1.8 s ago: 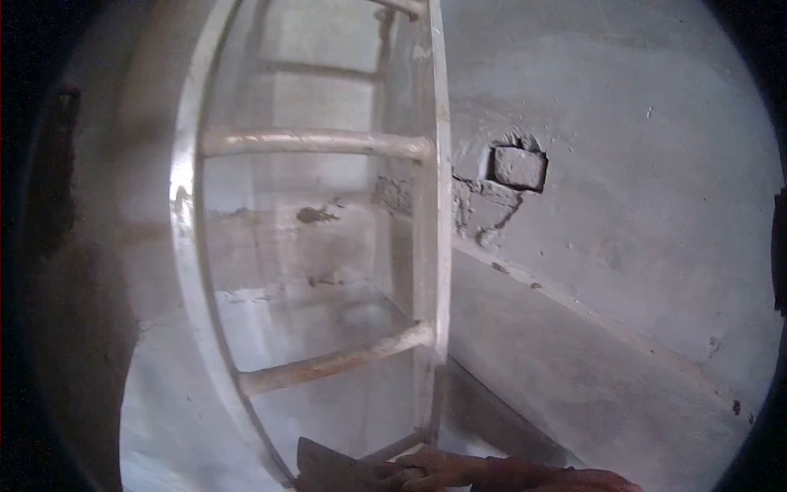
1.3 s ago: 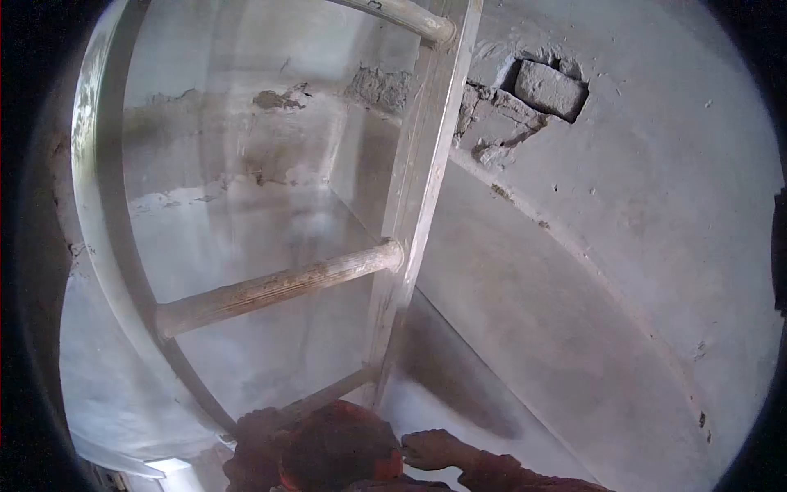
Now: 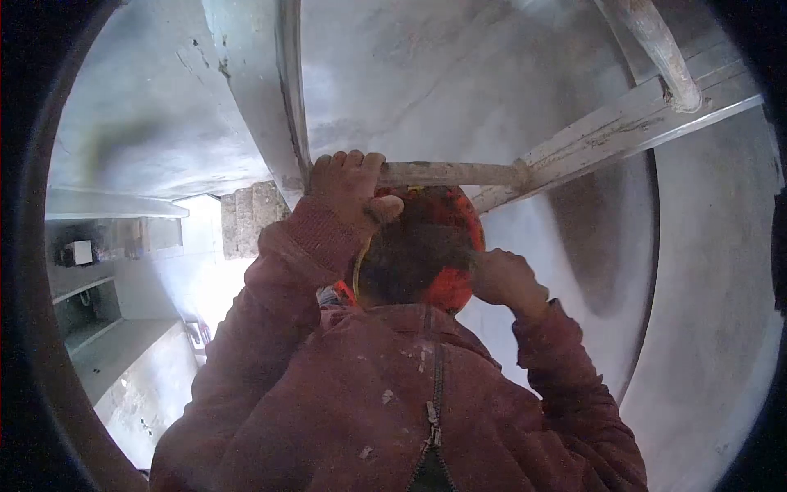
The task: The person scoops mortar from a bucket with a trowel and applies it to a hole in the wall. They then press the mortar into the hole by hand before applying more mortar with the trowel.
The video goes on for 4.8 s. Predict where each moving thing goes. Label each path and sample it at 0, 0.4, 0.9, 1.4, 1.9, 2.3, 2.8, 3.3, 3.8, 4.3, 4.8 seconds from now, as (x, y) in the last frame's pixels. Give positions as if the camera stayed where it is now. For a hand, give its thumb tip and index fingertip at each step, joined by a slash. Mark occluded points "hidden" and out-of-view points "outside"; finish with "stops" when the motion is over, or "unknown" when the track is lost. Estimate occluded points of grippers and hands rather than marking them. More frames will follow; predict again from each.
metal trowel with wooden handle: (443, 248) (426, 264) (455, 243) (425, 259) (416, 255) (454, 257) (424, 263) (424, 255) (619, 280) hidden (770, 252)
left hand: (394, 203)/(376, 168) (400, 204)/(378, 166) (398, 203)/(377, 171) (392, 199)/(368, 173) (389, 199)/(368, 174) (390, 202)/(370, 177) (391, 198)/(369, 174) (396, 204)/(376, 172) (377, 215)/(366, 193) (369, 211)/(364, 179) (367, 212)/(365, 175)
right hand: (478, 275)/(480, 266) (441, 293)/(446, 291) (475, 280)/(482, 278) (448, 289)/(456, 282) (445, 293)/(449, 289) (475, 294)/(483, 288) (444, 297)/(453, 290) (457, 301)/(463, 298) (629, 368)/(645, 340) unknown

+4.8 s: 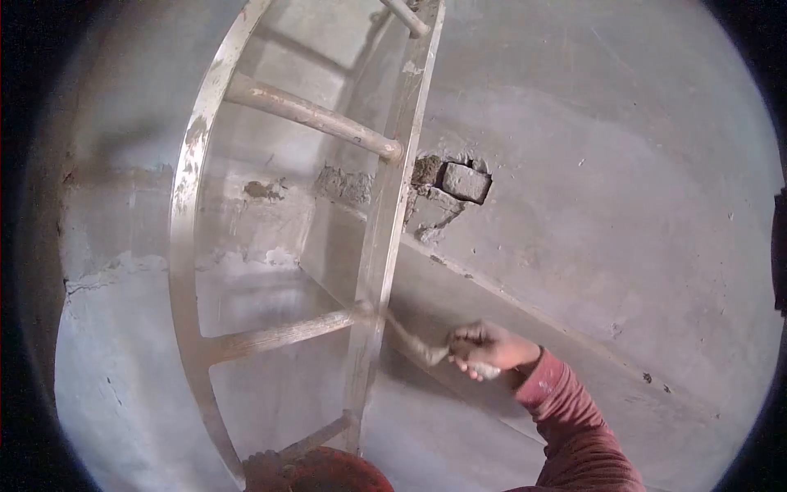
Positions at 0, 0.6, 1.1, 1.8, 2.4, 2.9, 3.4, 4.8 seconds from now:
metal trowel with wooden handle: (406, 336) (439, 223) (425, 182) (431, 202) (430, 174) (439, 187) (476, 231) outside
left hand: (289, 480)/(274, 462) (293, 472)/(273, 465) (291, 473)/(271, 465) (287, 469)/(275, 455) (292, 471)/(272, 463) (292, 471)/(273, 463) (290, 468)/(275, 462) (289, 464)/(273, 457)
right hand: (463, 357)/(454, 354) (473, 237)/(474, 245) (444, 195)/(444, 208) (460, 217)/(466, 229) (457, 196)/(462, 210) (459, 212)/(454, 219) (496, 265)/(488, 283) outside

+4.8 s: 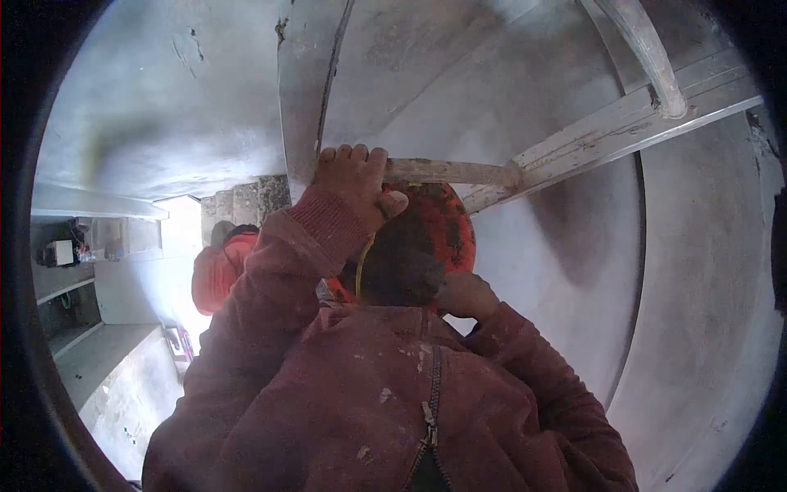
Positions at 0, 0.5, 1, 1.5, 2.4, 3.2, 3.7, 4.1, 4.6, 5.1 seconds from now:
metal trowel with wooden handle: (421, 278) (422, 249) (597, 244) (721, 188) (455, 254) (428, 275) (419, 280) (445, 244) (567, 276) (661, 187)
left hand: (389, 195)/(371, 169) (398, 195)/(374, 166) (387, 196)/(376, 186) (383, 196)/(365, 185) (394, 198)/(375, 171) (396, 200)/(374, 168) (395, 199)/(375, 164) (397, 198)/(381, 168) (384, 206)/(376, 172) (380, 215)/(364, 175)
right hand: (441, 301)/(449, 292) (451, 296)/(455, 287) (624, 337)/(637, 303) (704, 277)/(706, 245) (486, 288)/(489, 276) (454, 297)/(459, 289) (452, 292)/(454, 292) (479, 293)/(479, 274) (623, 339)/(627, 304) (662, 287)/(665, 244)

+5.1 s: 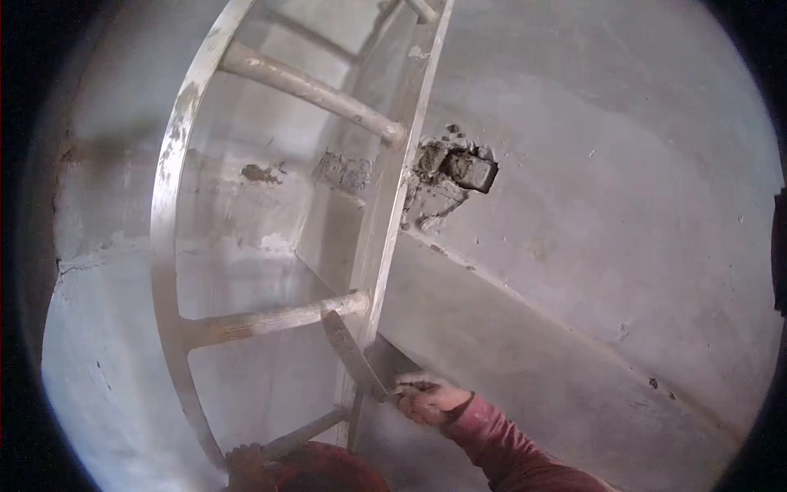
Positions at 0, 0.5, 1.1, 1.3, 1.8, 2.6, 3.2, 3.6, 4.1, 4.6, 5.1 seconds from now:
metal trowel with wooden handle: (360, 363) (479, 182) (498, 183) (484, 178) (477, 157) (460, 118) (451, 168) (481, 180) (338, 467) (340, 484) (331, 484)
left hand: (280, 473)/(258, 456) (282, 475)/(257, 457) (282, 469)/(259, 451) (273, 459)/(257, 447) (279, 468)/(258, 451) (278, 468)/(255, 450) (278, 468)/(258, 455) (276, 461)/(261, 450) stops
right hand: (411, 395)/(397, 377) (515, 223)/(500, 227) (518, 234)/(505, 237) (517, 215)/(505, 220) (509, 213)/(517, 205) (510, 141)/(511, 138) (499, 176)/(503, 174) (551, 223)/(544, 197) (370, 470)/(369, 465) (367, 482)/(369, 477) (353, 488)/(356, 484)

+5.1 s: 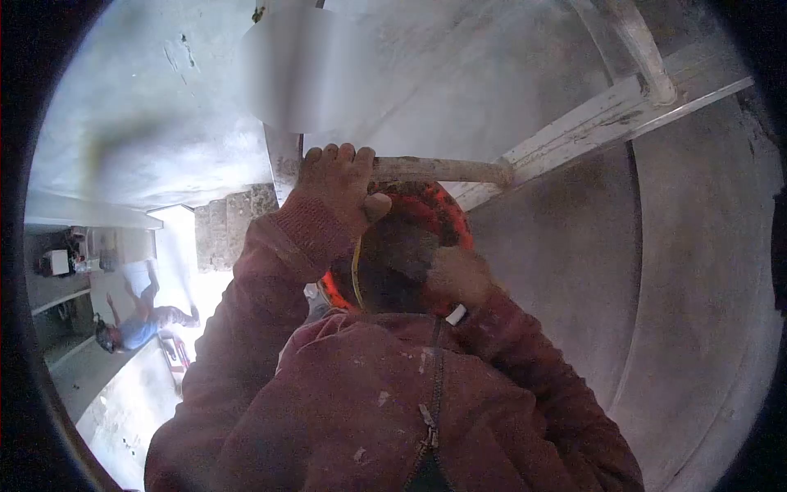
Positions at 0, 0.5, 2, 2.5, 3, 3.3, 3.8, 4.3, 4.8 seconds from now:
metal trowel with wooden handle: (412, 252) (407, 244) hidden hidden hidden hidden hidden (570, 265) (426, 255)
left hand: (378, 198)/(361, 169) (381, 200)/(366, 167) (366, 203)/(355, 172) (367, 209)/(351, 176) (369, 214)/(352, 176) (368, 205)/(350, 174) (365, 205)/(356, 163) (379, 198)/(369, 178) (375, 198)/(361, 164)

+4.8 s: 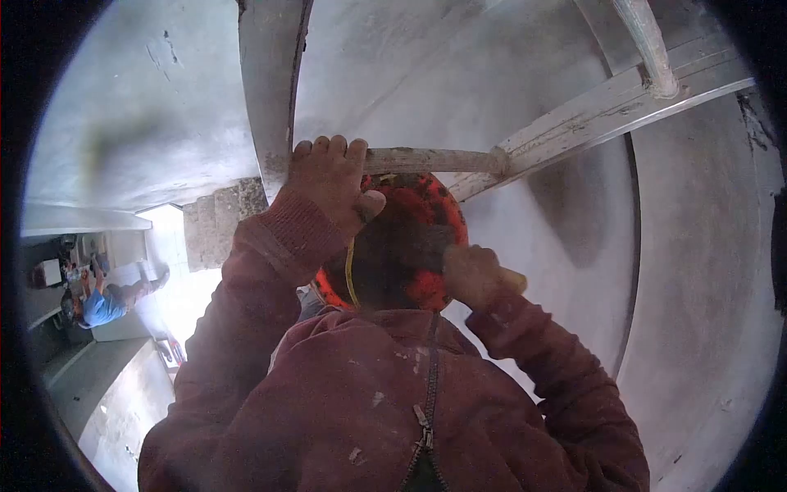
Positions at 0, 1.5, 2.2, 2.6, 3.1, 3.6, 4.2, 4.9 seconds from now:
left hand: (369, 193)/(354, 157) (357, 187)/(344, 162) (369, 203)/(345, 154) (363, 203)/(345, 159) (360, 210)/(342, 165) (367, 203)/(346, 157) (367, 208)/(347, 151) (359, 205)/(345, 156)

